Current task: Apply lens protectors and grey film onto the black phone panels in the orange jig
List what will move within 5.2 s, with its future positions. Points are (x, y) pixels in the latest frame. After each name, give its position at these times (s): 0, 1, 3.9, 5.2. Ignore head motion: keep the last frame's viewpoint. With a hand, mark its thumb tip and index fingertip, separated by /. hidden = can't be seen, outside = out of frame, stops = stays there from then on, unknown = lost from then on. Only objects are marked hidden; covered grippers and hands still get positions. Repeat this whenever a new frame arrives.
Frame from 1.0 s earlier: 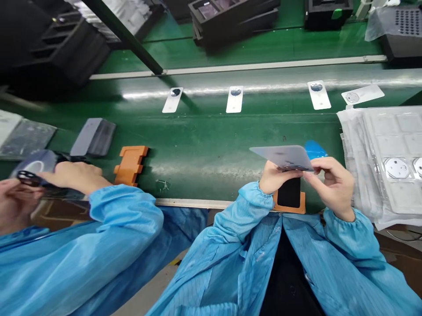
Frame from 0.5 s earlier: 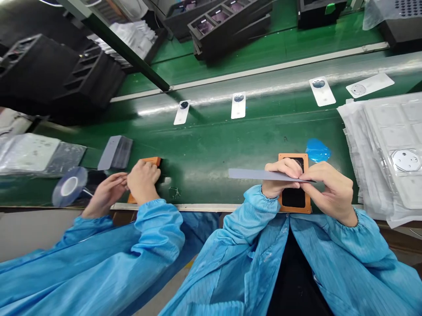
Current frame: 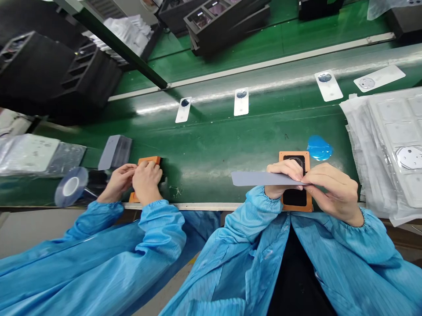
white phone back panel: (270, 179) (298, 172) (320, 79) (320, 79)
white phone back panel: (328, 86) (328, 86) (340, 56) (266, 131)
left hand: (318, 185)/(313, 181) (307, 168)/(308, 156) (274, 117)/(278, 117) (276, 138)/(272, 139)
right hand: (303, 184)/(296, 188) (305, 166)/(311, 168) (332, 47)/(342, 33) (399, 160)/(401, 151)

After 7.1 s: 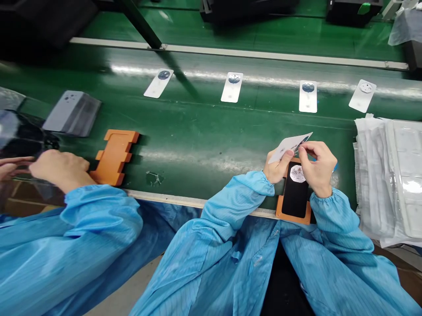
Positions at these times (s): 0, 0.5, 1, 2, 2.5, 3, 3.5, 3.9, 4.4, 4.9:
white phone back panel: (290, 147) (291, 150) (289, 149) (283, 137) (293, 183) (293, 186) (290, 192) (291, 192) (290, 189) (327, 183)
blue peel-off film: hidden hidden hidden (317, 144) (327, 161) stops
left hand: (292, 152)/(298, 146) (296, 154)/(302, 144) (294, 153)/(301, 143) (284, 137)/(285, 135) (296, 187)/(310, 180) (289, 188)/(299, 182) (288, 185)/(291, 180) (285, 191)/(291, 184) (288, 193)/(292, 185) (309, 186)/(304, 171)
right hand: (302, 148)/(299, 149) (302, 148)/(299, 150) (302, 147)/(300, 150) (325, 151)/(326, 153) (324, 192)/(318, 182) (320, 194)/(309, 189) (306, 188)/(299, 175) (307, 198)/(300, 180) (306, 199)/(300, 179) (339, 195)/(338, 188)

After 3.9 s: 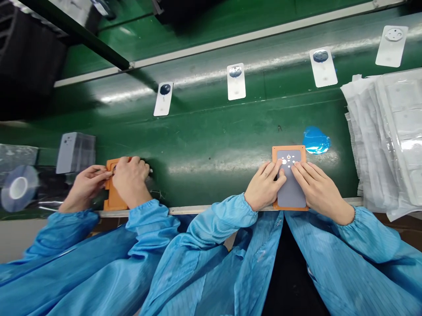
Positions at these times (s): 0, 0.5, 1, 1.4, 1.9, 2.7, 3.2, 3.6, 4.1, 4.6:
white phone back panel: (291, 179) (291, 181) (333, 184) (329, 188) (327, 186) (336, 137) (309, 65) (328, 65) stops
white phone back panel: (323, 67) (323, 67) (323, 67) (323, 67) (323, 67) (323, 67) (323, 67) (382, 6) outside (319, 134)
left hand: (278, 182)/(283, 174) (282, 184)/(285, 174) (294, 175)/(289, 160) (323, 191)/(319, 188) (316, 187)/(317, 186) (298, 152)/(283, 152) (278, 128)/(276, 131) (276, 123)/(275, 132) (276, 122)/(273, 132) (278, 132)/(282, 126)
right hand: (302, 185)/(291, 168) (301, 186)/(291, 166) (330, 177)/(325, 170) (332, 170)/(313, 169) (333, 171)/(317, 174) (297, 146)/(305, 144) (309, 59)/(315, 61) (367, 32)/(381, 16) (362, 46)/(372, 32) (306, 131)/(304, 131)

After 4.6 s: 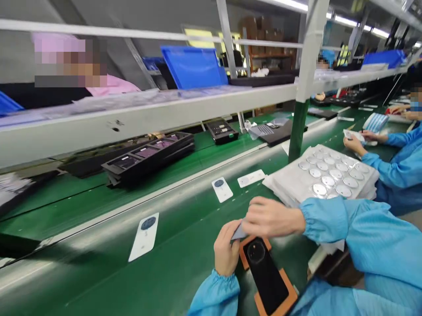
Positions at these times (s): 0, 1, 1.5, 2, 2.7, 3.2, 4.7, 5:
white phone back panel: (239, 232) (198, 252) (185, 262) (208, 253) (221, 245) (233, 239) (263, 265) (266, 271)
round camera lens protector: hidden (268, 239) (256, 252) (256, 254) (256, 254) (256, 254) hidden hidden
left hand: (236, 231)/(239, 224) (213, 235)/(213, 233) (217, 239)/(218, 240) (224, 244)/(232, 233) (227, 243)/(234, 230) (240, 242)/(244, 231) (256, 274)/(260, 259) (256, 273)/(257, 263)
right hand: (248, 224)/(249, 224) (277, 238)/(269, 235) (264, 263)/(256, 263) (236, 233)/(238, 236) (245, 227)/(245, 229) (244, 229)/(244, 231) (274, 253)/(260, 255) (273, 258)/(259, 253)

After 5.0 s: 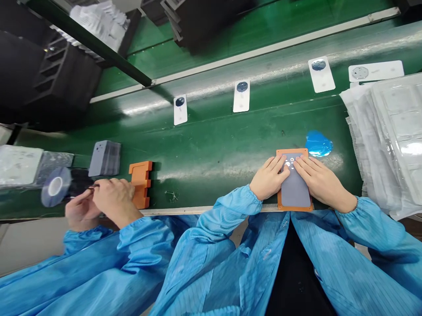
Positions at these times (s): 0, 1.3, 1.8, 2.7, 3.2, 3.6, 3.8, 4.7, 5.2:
white phone back panel: (295, 181) (319, 118) (300, 68) stops
white phone back panel: (321, 74) (321, 74) (332, 69) (285, 128) (265, 121) (248, 124) (249, 124) (258, 123) (271, 133)
round camera lens protector: hidden hidden hidden hidden outside outside (313, 157) (286, 164) (286, 164)
left hand: (283, 175)/(287, 169) (290, 136)/(286, 136) (275, 128)/(275, 127) (283, 129)/(287, 122) (276, 128)/(273, 127) (256, 123)/(259, 123) (248, 120)/(255, 120) (269, 129)/(272, 128) (270, 138)/(282, 129)
right hand: (304, 175)/(293, 164) (297, 126)/(307, 122) (312, 73)/(320, 71) (301, 125)/(297, 126) outside outside (328, 156)/(321, 152) (294, 151)/(287, 147) (284, 132)/(283, 135)

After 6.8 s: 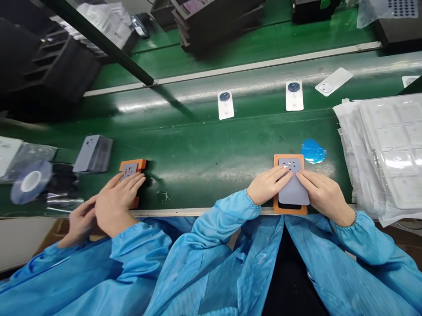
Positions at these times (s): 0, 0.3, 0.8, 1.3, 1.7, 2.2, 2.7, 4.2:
white phone back panel: (292, 182) (292, 181) (289, 183) (290, 184) (312, 180) (317, 177) (318, 175) (288, 96)
white phone back panel: (294, 95) (294, 95) (294, 95) (294, 95) (294, 95) (294, 95) (294, 95) (324, 77)
left hand: (282, 181)/(291, 175) (280, 178)/(286, 173) (278, 185)/(284, 179) (276, 188)/(282, 181) (290, 182)/(285, 159) (309, 180)/(306, 179) (307, 177)/(307, 177) (276, 131)/(277, 129)
right hand: (306, 184)/(293, 176) (306, 181)/(293, 174) (299, 185)/(287, 169) (301, 188)/(289, 173) (320, 182)/(311, 175) (323, 172)/(321, 171) (326, 172)/(329, 166) (325, 76)/(332, 75)

